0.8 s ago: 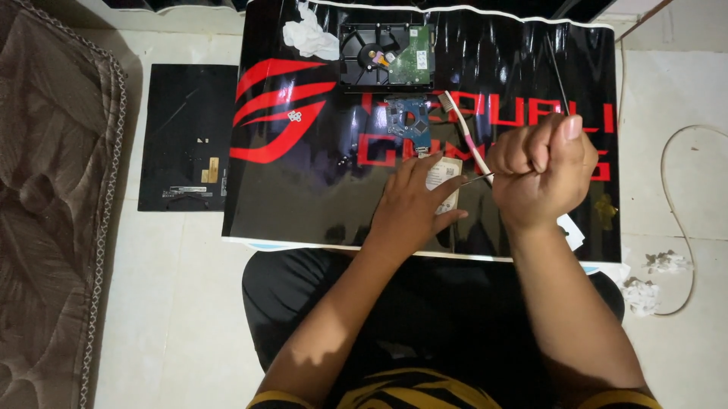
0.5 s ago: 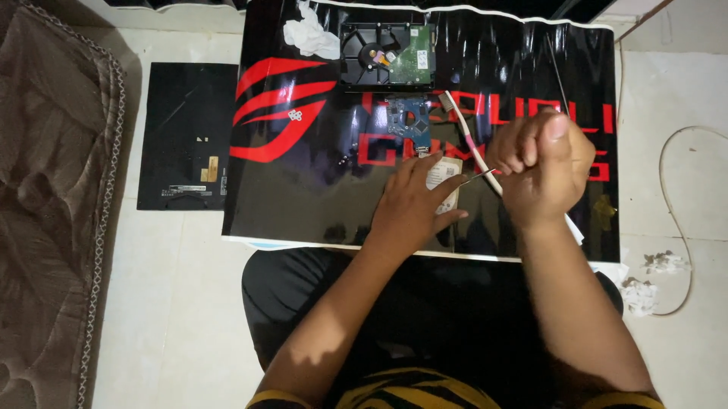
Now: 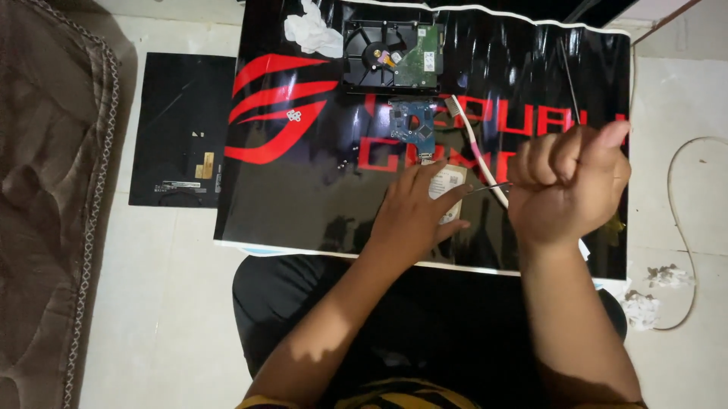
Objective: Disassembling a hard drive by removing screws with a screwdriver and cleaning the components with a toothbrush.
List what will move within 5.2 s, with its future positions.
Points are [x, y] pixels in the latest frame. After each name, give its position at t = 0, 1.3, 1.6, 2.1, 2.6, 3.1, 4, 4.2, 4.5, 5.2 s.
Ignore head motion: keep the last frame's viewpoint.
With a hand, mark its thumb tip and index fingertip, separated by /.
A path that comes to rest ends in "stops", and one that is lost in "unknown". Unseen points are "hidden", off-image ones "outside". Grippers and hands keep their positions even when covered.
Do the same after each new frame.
red-handled screwdriver: [503, 185] [511, 177] [505, 173] [506, 172] [509, 176] [523, 178] [520, 176] [533, 181] [527, 181] [501, 175]
left hand: [465, 223]/[466, 187] [456, 215]/[457, 174] [453, 216]/[454, 172] [450, 217]/[451, 167] [447, 215]/[447, 168] [450, 217]/[450, 169] [449, 215]/[450, 168] [449, 214]/[451, 169] [453, 218]/[453, 171] [481, 194]/[497, 183]
right hand: [630, 137]/[576, 187] [541, 169]/[547, 185] [546, 165]/[521, 181] [529, 166]/[529, 187] [557, 183]/[532, 188] [583, 185]/[532, 175] [542, 185]/[585, 166] [595, 188]/[609, 184] [604, 151]/[551, 145] [495, 172]/[500, 160]

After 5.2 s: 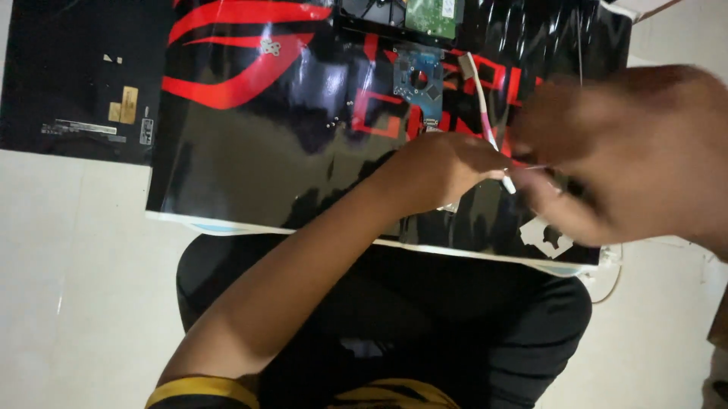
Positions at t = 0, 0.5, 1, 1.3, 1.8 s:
red-handled screwdriver: [535, 166] [581, 158] [577, 161] [583, 157] [587, 161]
left hand: [486, 179]/[504, 167] [501, 178]/[502, 174] [499, 180]/[501, 178] [493, 179]/[508, 166] [492, 183]/[503, 175]
right hand: [530, 162]/[536, 147] [603, 145]/[667, 143] [616, 151]/[651, 132] [615, 143]/[676, 123] [629, 146]/[634, 141]

